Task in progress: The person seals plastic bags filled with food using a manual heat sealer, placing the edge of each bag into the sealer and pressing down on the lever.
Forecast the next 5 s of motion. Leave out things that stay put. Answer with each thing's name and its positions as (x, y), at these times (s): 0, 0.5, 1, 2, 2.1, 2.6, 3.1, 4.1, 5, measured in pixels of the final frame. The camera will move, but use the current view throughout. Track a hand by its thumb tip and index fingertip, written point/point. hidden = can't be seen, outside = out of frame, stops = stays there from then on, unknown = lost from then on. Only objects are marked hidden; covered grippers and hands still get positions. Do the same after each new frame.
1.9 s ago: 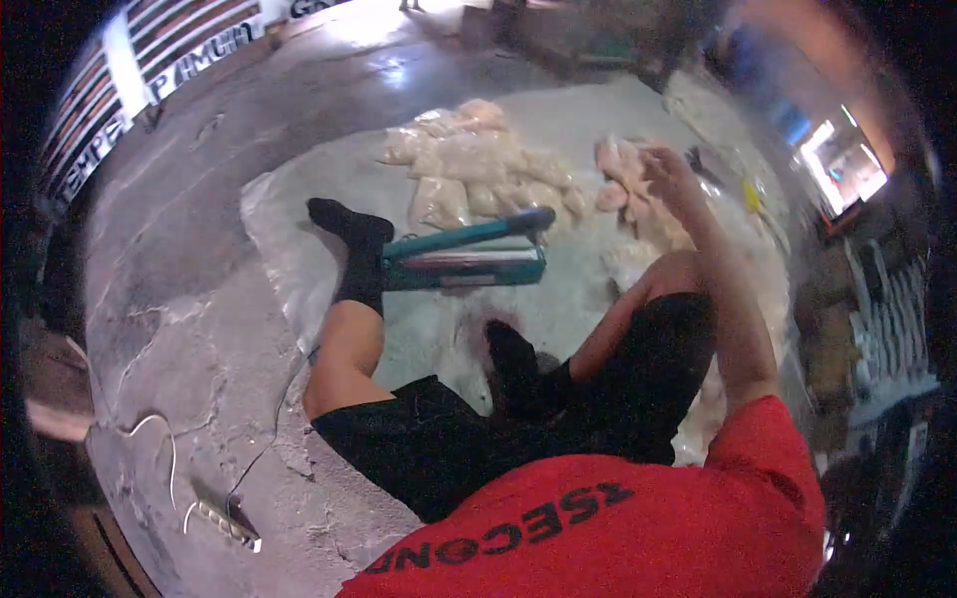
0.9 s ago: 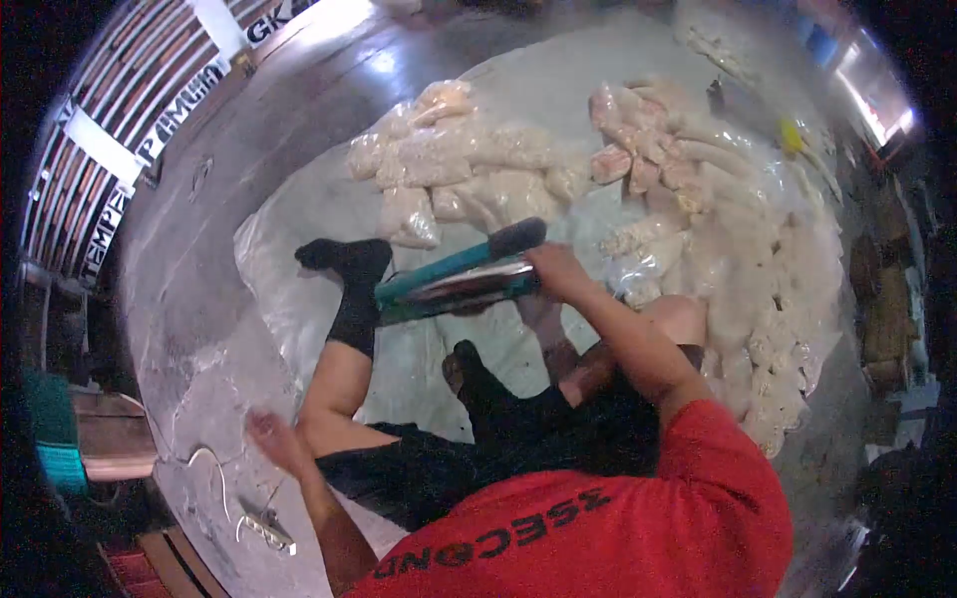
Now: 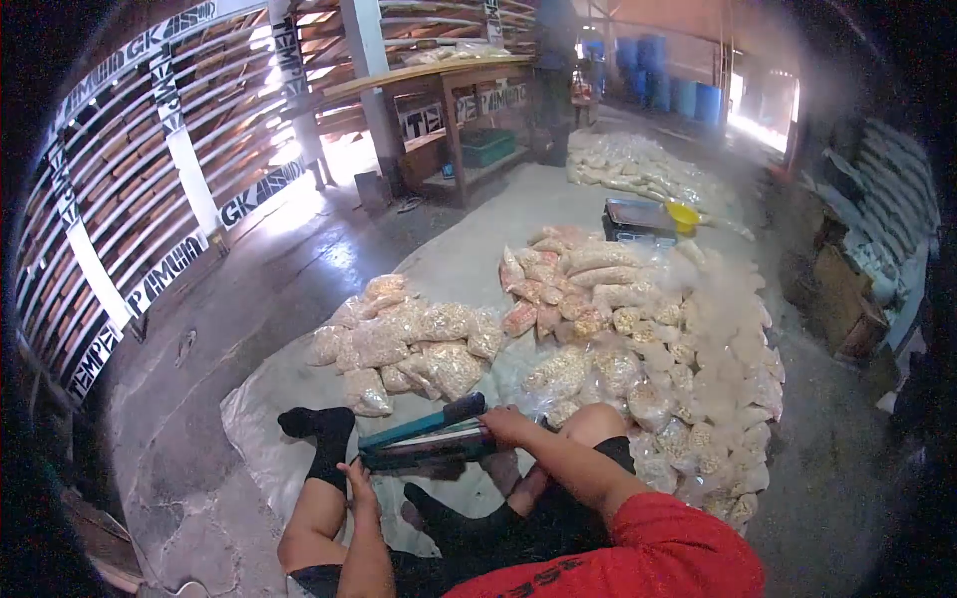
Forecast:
teal manual heat sealer: (426, 441) (431, 445) (446, 442) stops
left hand: (335, 464)/(358, 455) (348, 457)/(349, 472) (348, 461)/(357, 469) (312, 470)/(336, 469) (292, 476)/(301, 477) (281, 541)/(288, 523) (296, 528)/(322, 511) (493, 547)/(467, 533) (477, 510)/(459, 510)
right hand: (492, 437)/(482, 422) (499, 442)/(485, 420) (497, 455)/(509, 415) (526, 469)/(530, 442) (530, 481)/(537, 457) (296, 524)/(272, 562) (346, 517)/(333, 536) (572, 516)/(573, 495) (556, 397)/(555, 393)

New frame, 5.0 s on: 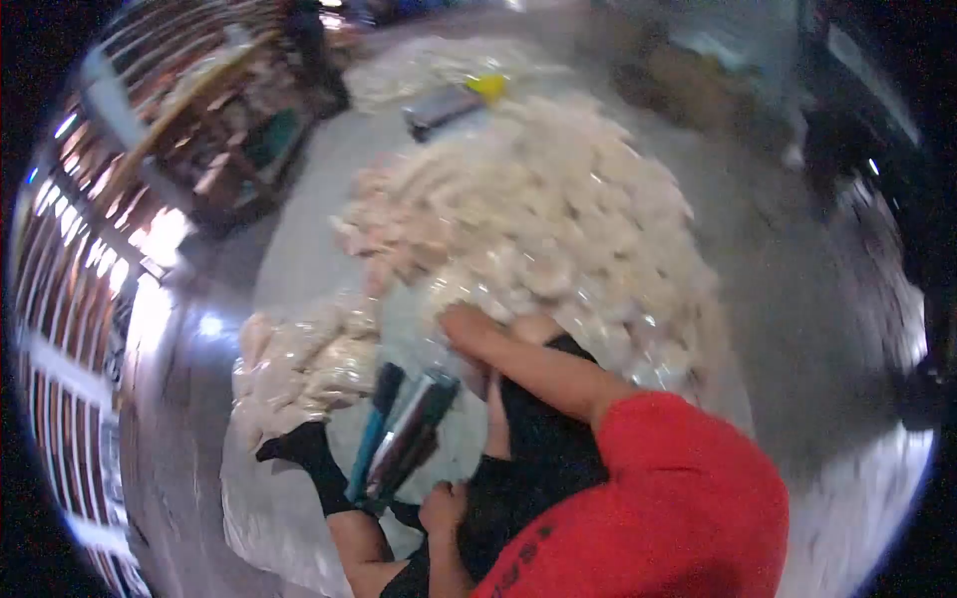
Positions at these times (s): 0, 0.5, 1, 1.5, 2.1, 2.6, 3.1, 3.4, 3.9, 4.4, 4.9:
clear plastic bag of soybeans: (662, 368) (662, 368) (651, 365) (649, 371) (575, 371) (435, 470) (436, 464) (436, 463) (435, 465) stops
left hand: (461, 482)/(448, 490) (376, 492)/(394, 480) (370, 492)/(384, 487) (380, 494)/(389, 484) (446, 483)/(420, 464) (408, 483)/(409, 480) (412, 485)/(412, 490) (416, 475)/(411, 476) (406, 484)/(400, 482) stops
right hand: (452, 329)/(450, 325) (528, 399)/(522, 373) (657, 369)/(670, 341) (651, 359)/(654, 345) (598, 363)/(609, 358) (432, 437)/(436, 428) (450, 435)/(445, 419) (438, 431)/(438, 422) (435, 429)/(434, 427) (438, 384)/(431, 366) (447, 370)/(441, 366)

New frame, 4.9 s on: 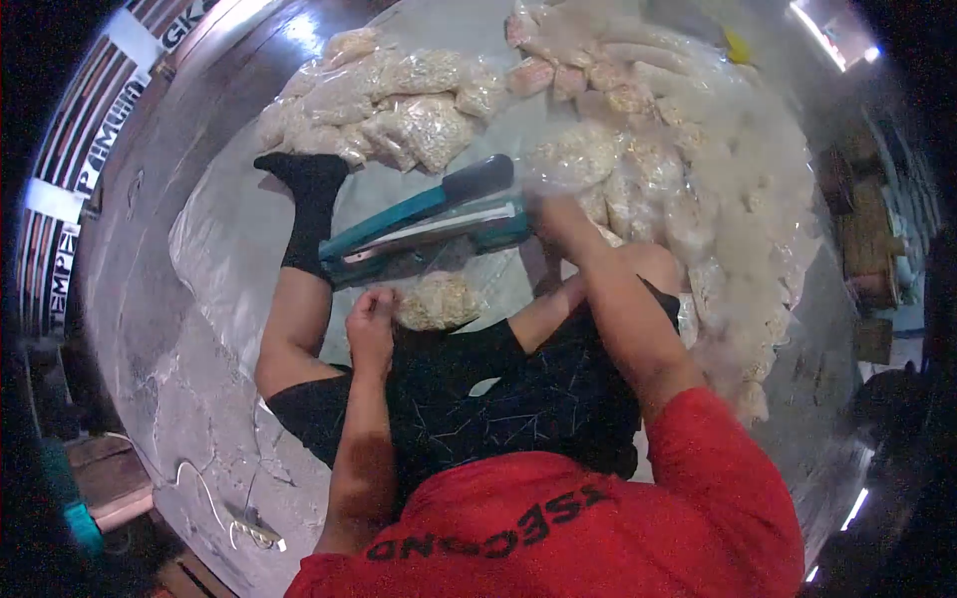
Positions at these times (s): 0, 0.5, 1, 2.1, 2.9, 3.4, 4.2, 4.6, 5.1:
clear plastic bag of soybeans: (435, 299) (435, 306) (429, 307) (434, 298) (429, 288) (434, 284) (436, 277) stops
left hand: (390, 292)/(394, 293) (386, 299)/(383, 299) (378, 292)/(378, 292) (379, 282)/(380, 291) (376, 274)/(383, 275) (374, 267)/(383, 266) (381, 254)/(389, 250) stops
right hand: (534, 214)/(529, 205) (484, 257)/(486, 244) (467, 257)/(468, 255) (480, 243)/(480, 249) (481, 226)/(479, 234) (483, 234)/(481, 239) (485, 225)/(492, 232) (485, 223)/(494, 227) (498, 217)/(508, 220)

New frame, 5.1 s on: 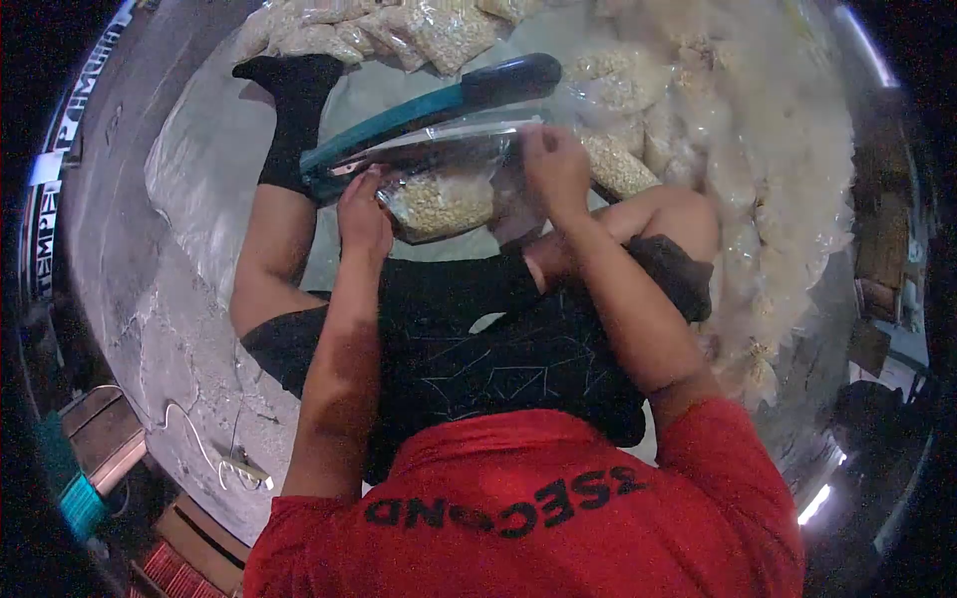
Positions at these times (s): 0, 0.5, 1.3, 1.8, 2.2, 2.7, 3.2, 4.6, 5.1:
teal manual heat sealer: (426, 142) (431, 138) (431, 139) (430, 139) (429, 139) (423, 141) (412, 144) (420, 160) (419, 162)
right hand: (525, 130)/(535, 136) (570, 135)/(571, 123) (561, 129)/(567, 132) (560, 126)/(567, 132) (564, 125)/(567, 133) (589, 72)/(593, 74) (478, 72)/(493, 52) (504, 94)/(505, 91) (502, 94)/(503, 90)

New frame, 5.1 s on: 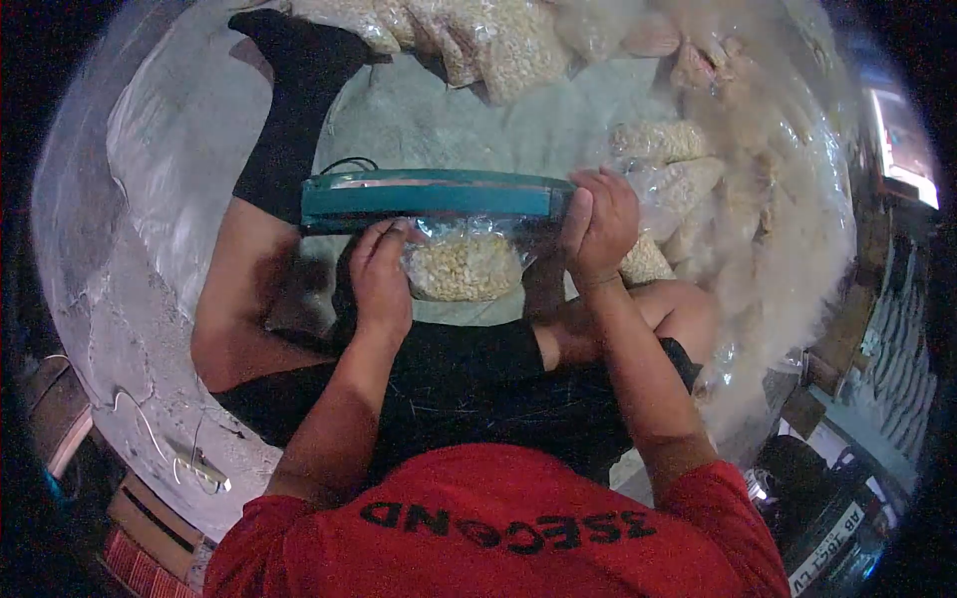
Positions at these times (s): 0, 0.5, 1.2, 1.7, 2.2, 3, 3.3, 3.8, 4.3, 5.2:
teal manual heat sealer: (440, 202) (439, 192) (458, 185) stops
clear plastic bag of soybeans: (465, 263) (465, 269) (471, 269) (470, 271) (473, 270) (482, 275) stops
left hand: (402, 227)/(412, 225) (402, 231)/(414, 227) (405, 224)/(414, 226) (404, 222)/(413, 226) (414, 232)/(421, 230) (421, 236)/(432, 231) (417, 228)/(427, 227) stops
right hand: (581, 188)/(579, 177) (587, 193)/(583, 183) (670, 265)/(685, 243) (573, 243)/(582, 237) (555, 231)/(558, 231) (570, 231)/(572, 233) stops

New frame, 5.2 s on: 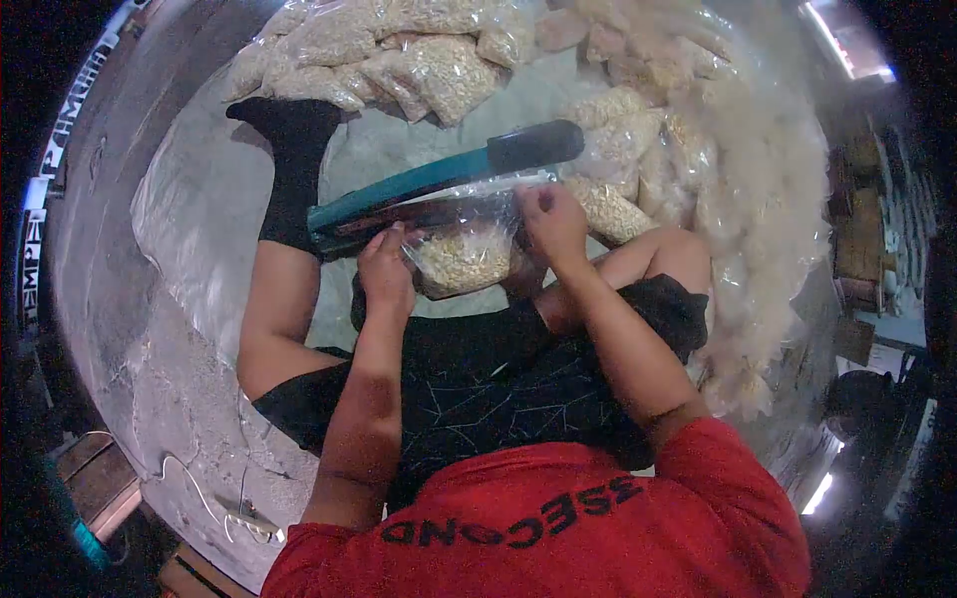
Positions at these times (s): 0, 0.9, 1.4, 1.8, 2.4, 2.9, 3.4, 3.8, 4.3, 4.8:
right hand: (522, 187)/(533, 199) (491, 116)/(506, 98) (501, 131)/(515, 139) (505, 139)/(517, 143) (505, 142)/(512, 141) (505, 142)/(512, 142) (506, 140)/(512, 142) (506, 142)/(513, 143) (505, 141)/(513, 143) (498, 120)/(516, 124)

